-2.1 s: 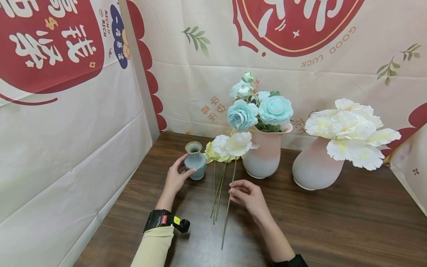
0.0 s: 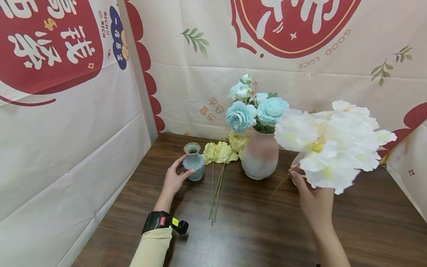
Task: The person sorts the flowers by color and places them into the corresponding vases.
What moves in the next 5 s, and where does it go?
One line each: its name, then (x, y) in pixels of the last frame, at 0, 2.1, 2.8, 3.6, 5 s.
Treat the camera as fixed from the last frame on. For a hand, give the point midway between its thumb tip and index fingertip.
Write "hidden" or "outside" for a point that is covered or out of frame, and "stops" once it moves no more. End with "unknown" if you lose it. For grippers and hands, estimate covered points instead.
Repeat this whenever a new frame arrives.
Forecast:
white artificial flower: (323, 147) (411, 124) (392, 117) hidden (350, 134)
right hand: (302, 170) (405, 134) (390, 128) unknown

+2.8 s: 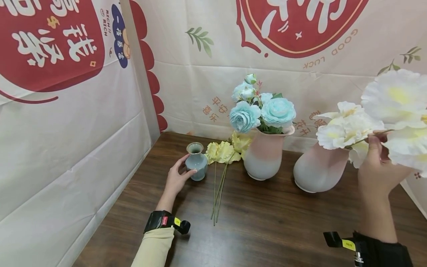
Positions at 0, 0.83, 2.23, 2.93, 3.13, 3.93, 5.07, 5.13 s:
white artificial flower: (400, 119) hidden (356, 135) stops
left hand: (200, 162) (200, 162) (200, 162) (200, 162) (199, 162) (192, 170) (221, 182) (221, 183)

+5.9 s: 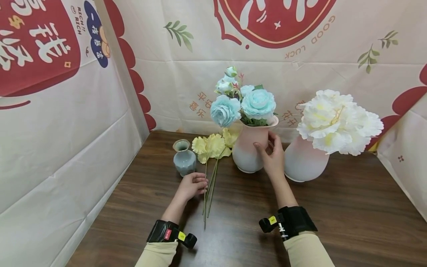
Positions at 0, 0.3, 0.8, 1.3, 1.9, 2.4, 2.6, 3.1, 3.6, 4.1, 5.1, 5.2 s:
yellow artificial flower: (204, 146) (204, 139) (198, 125) (169, 105) (121, 93) (117, 85) (129, 90) (143, 93) (162, 130) stops
left hand: (213, 180) (212, 178) (211, 170) (198, 155) (175, 134) (169, 126) (172, 127) (177, 131) (183, 144) (183, 162) (217, 175) (217, 174)

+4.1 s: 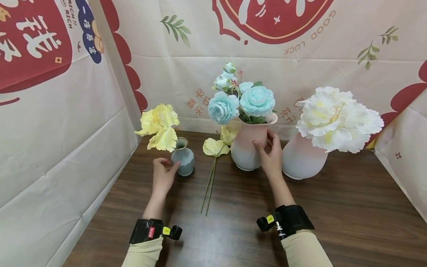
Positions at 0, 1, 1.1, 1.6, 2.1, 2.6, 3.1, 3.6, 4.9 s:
yellow artificial flower: (228, 133) (228, 133) (228, 133) (228, 133) (227, 135) (226, 135) (228, 135) (225, 127) (183, 74)
left hand: (181, 161) (215, 173) (215, 173) (218, 173) (220, 174) (220, 174) (220, 175) (215, 171) (202, 148)

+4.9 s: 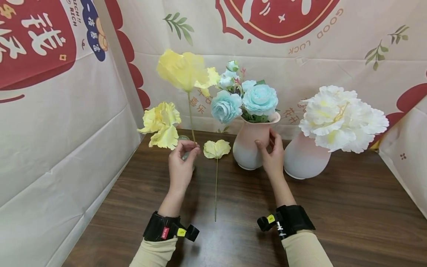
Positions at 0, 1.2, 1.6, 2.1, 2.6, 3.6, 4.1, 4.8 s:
yellow artificial flower: (185, 73) (126, 66) (111, 69) (115, 71) (133, 73) (150, 80) (155, 95) (145, 129)
left hand: (204, 147) (179, 138) (174, 137) (173, 136) (175, 136) (180, 137) (183, 140) (182, 144)

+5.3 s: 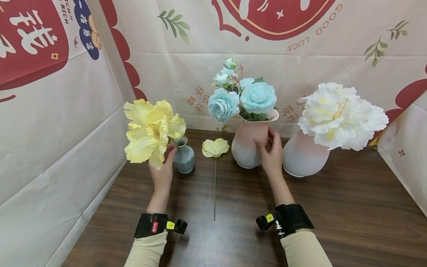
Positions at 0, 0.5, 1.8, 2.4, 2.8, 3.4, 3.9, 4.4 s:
small yellow artificial flower: (216, 148) (216, 148) (216, 148) (216, 148) (215, 148) (216, 146) (213, 132) (207, 113)
left hand: (180, 145) (187, 151) (217, 168) (220, 172) (221, 173) (218, 173) (215, 166) (212, 158)

